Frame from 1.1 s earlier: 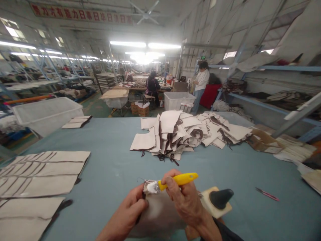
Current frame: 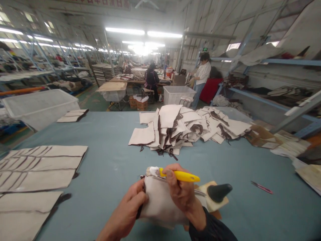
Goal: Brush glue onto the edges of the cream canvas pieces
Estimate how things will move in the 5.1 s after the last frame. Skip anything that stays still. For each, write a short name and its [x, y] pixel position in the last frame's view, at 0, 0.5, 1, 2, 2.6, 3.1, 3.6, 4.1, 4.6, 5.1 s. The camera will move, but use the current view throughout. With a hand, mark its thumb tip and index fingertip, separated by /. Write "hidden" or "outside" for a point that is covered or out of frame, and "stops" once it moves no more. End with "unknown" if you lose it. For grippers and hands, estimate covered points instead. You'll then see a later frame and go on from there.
yellow-handled glue brush: [171, 174] [180, 188] [175, 194] [187, 183] [160, 224] [172, 219] [170, 203] [172, 204] [165, 236] [202, 216]
cream canvas piece with brown trim: [161, 201] [162, 200] [162, 195] [157, 183] [151, 184] [149, 182] [149, 185] [148, 187] [151, 192] [150, 189]
left hand: [148, 199]/[155, 186] [149, 195]/[157, 182] [152, 193]/[159, 182] [149, 198]/[153, 210] [143, 199]/[148, 214] [143, 201]/[151, 210] [143, 204]/[150, 212] [145, 206]/[152, 212] [147, 211]/[151, 221] [146, 221]/[153, 222]
right hand: [169, 170]/[162, 175] [176, 187]/[172, 191] [172, 193]/[168, 197] [193, 172]/[184, 183] [163, 237]/[161, 240] [170, 223]/[165, 229] [169, 197]/[165, 206] [168, 209]/[164, 217] [163, 230]/[161, 239] [204, 212]/[195, 217]

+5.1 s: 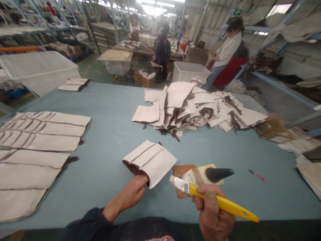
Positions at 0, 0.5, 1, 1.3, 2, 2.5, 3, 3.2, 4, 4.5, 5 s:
yellow-handled glue brush: [205, 193] [214, 196] [207, 190] [200, 185] [201, 191] [197, 198] [204, 199] [204, 203] [202, 202] [178, 180] [163, 177]
cream canvas piece with brown trim: [150, 163] [147, 165] [147, 163] [148, 164] [147, 163] [147, 164] [147, 163] [147, 162] [147, 164] [148, 164] [146, 192]
left hand: [145, 188]/[151, 189] [147, 186]/[147, 185] [145, 185]/[145, 185] [146, 185]/[146, 185] [144, 184]/[147, 182] [144, 184]/[146, 183] [144, 184]/[146, 183] [144, 184]/[146, 183] [147, 186]/[147, 185] [145, 177]/[144, 168] [140, 193]/[146, 178]
right hand: [208, 191]/[196, 194] [224, 192]/[212, 194] [212, 187]/[201, 187] [199, 180]/[193, 185] [199, 188]/[194, 186] [195, 198]/[190, 194] [208, 197]/[202, 196] [207, 199]/[202, 200] [210, 200]/[206, 204] [181, 175]/[174, 177] [160, 174]/[154, 180]

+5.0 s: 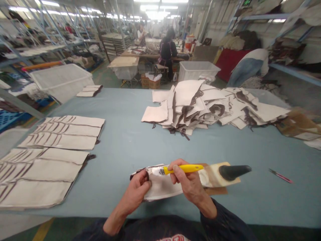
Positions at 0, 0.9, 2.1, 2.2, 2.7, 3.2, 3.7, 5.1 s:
yellow-handled glue brush: [176, 169] [176, 168] [174, 177] [179, 173] [174, 177] [183, 174] [179, 166] [174, 164]
cream canvas piece with brown trim: [160, 183] [163, 185] [151, 161] [152, 160] [152, 162] [152, 171] [153, 169] [161, 181]
left hand: [155, 184]/[159, 171] [156, 185]/[163, 176] [152, 177]/[157, 182] [152, 178]/[158, 184] [152, 180]/[157, 184] [148, 193]/[150, 187] [145, 172]/[144, 168] [151, 183]/[160, 173]
right hand: [173, 166]/[167, 172] [175, 167]/[169, 171] [173, 168]/[169, 177] [175, 166]/[170, 175] [173, 168]/[169, 179] [185, 165]/[181, 175] [179, 158]/[176, 167] [171, 164]/[166, 168]

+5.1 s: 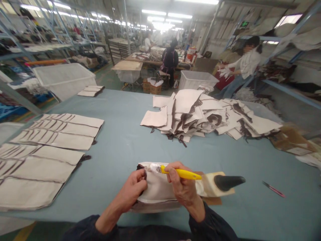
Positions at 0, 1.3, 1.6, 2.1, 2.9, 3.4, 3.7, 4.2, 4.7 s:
yellow-handled glue brush: [172, 171] [186, 179] [183, 177] [177, 183] [188, 173] [187, 176] [189, 176] [177, 161] [178, 165]
cream canvas piece with brown trim: [157, 187] [157, 171] [157, 170] [157, 168] [148, 170] [148, 170] [150, 169] [156, 169] [161, 187]
left hand: [147, 188]/[157, 179] [151, 186]/[154, 196] [151, 187]/[154, 196] [150, 183]/[154, 191] [144, 194]/[151, 183] [136, 186]/[139, 187] [147, 180]/[147, 182] [149, 173]/[155, 170] [149, 182]/[155, 178]
right hand: [169, 170]/[164, 174] [185, 175]/[178, 183] [186, 170]/[180, 179] [183, 171]/[175, 182] [193, 165]/[189, 171] [190, 169]/[186, 175] [193, 169]/[188, 175] [181, 154]/[175, 163] [176, 158]/[170, 166]

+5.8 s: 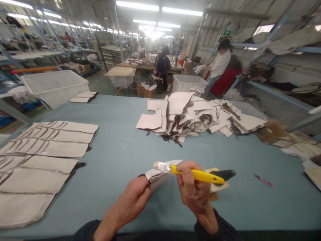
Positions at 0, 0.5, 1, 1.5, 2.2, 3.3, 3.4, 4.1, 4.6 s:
yellow-handled glue brush: [184, 172] [172, 196] [176, 194] [179, 192] [171, 183] [189, 173] [182, 176] [170, 169] [175, 175]
cream canvas piece with brown trim: [159, 177] [152, 175] [157, 170] [156, 168] [156, 167] [154, 171] [155, 174] [154, 180] [154, 181]
left hand: [149, 184]/[153, 192] [149, 189]/[152, 197] [150, 189]/[154, 197] [151, 187]/[155, 195] [152, 187]/[156, 193] [151, 177]/[157, 178] [151, 176]/[157, 177] [148, 178]/[153, 174] [144, 177]/[148, 174]
right hand: [181, 167]/[173, 171] [169, 191]/[165, 201] unknown

